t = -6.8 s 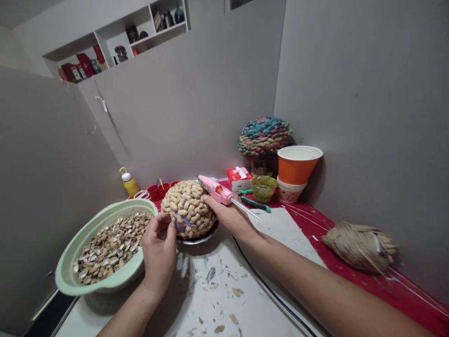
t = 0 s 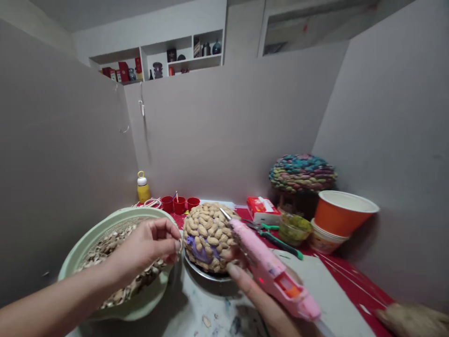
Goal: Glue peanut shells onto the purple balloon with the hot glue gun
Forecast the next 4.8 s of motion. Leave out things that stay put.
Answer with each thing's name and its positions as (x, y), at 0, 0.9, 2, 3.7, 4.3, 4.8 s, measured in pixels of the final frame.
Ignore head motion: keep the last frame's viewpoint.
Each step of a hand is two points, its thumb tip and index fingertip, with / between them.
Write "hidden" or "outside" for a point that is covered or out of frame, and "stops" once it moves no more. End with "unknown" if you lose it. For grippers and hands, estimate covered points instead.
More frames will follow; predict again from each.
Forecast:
pink hot glue gun: hidden (253, 272) (274, 234) hidden (266, 278) (269, 284)
peanut shell piece: (180, 243) (221, 287) hidden hidden hidden hidden
left hand: (185, 247)/(179, 241) (224, 294)/(223, 283) (169, 216)/(164, 218) (130, 216)/(125, 222) (205, 263)/(184, 269) (232, 274)/(210, 290)

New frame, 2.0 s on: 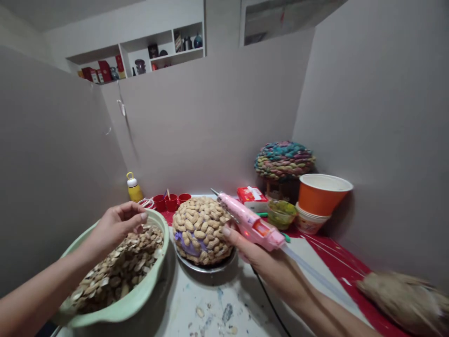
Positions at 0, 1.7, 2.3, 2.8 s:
pink hot glue gun: (250, 223) hidden (242, 266) (244, 273)
left hand: (152, 217)/(148, 220) (115, 222)/(111, 229) (184, 260)/(166, 268) (209, 267)/(191, 286)

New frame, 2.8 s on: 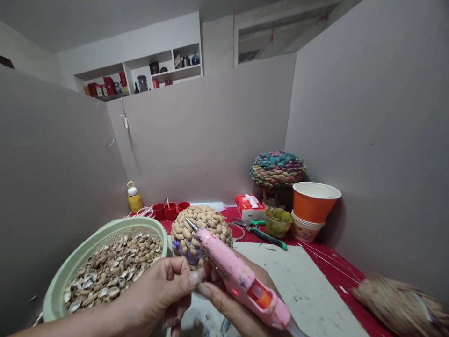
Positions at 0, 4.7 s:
pink hot glue gun: (237, 275) (264, 254)
left hand: (204, 270)/(189, 289) (118, 245)/(123, 239)
right hand: (206, 280)/(206, 275) (227, 265)/(230, 268)

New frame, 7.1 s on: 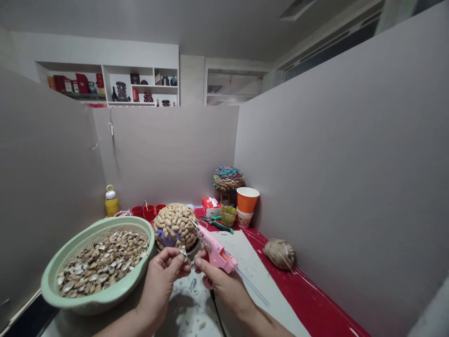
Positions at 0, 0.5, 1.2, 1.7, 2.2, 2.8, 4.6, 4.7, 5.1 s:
pink hot glue gun: (215, 251) (213, 253) (211, 261) (212, 271) (229, 258) (231, 238) (206, 221) (208, 222) (207, 227)
peanut shell piece: (186, 256) (196, 269) (196, 276) (197, 278) (198, 281) (204, 292) hidden hidden hidden
left hand: (188, 254)/(184, 258) (197, 270)/(195, 271) (198, 277)/(199, 284) (199, 277)/(198, 286) (201, 282)/(200, 288) (201, 295)/(206, 296) (168, 262)/(171, 259) (169, 263)/(173, 261) (177, 273)/(184, 269)
right hand: (197, 257)/(199, 265) (201, 265)/(202, 261) (200, 273)/(207, 273) (201, 276)/(209, 280) (210, 256)/(214, 256) (219, 241)/(223, 243) (196, 223)/(196, 225) (197, 224)/(196, 225) (199, 226)/(199, 227)

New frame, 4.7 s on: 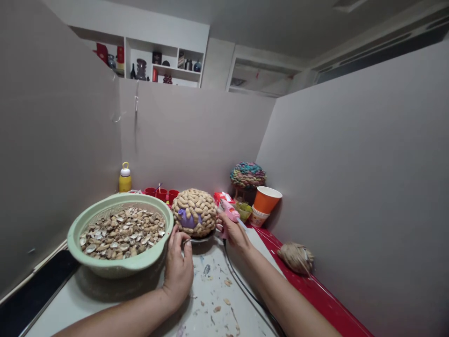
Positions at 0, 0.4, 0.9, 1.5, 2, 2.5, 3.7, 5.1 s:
pink hot glue gun: (229, 210) (227, 215) (229, 218) (232, 211) (235, 210) hidden (236, 242) (244, 238)
peanut shell piece: hidden hidden hidden hidden (200, 246) (209, 252) (219, 251) (222, 253)
left hand: (187, 242)/(191, 241) (195, 253)/(203, 251) (195, 253)/(203, 250) (196, 246)/(199, 247) (201, 248)/(202, 246) (210, 257)/(210, 251) (219, 252)/(214, 253) (223, 253)/(219, 253)

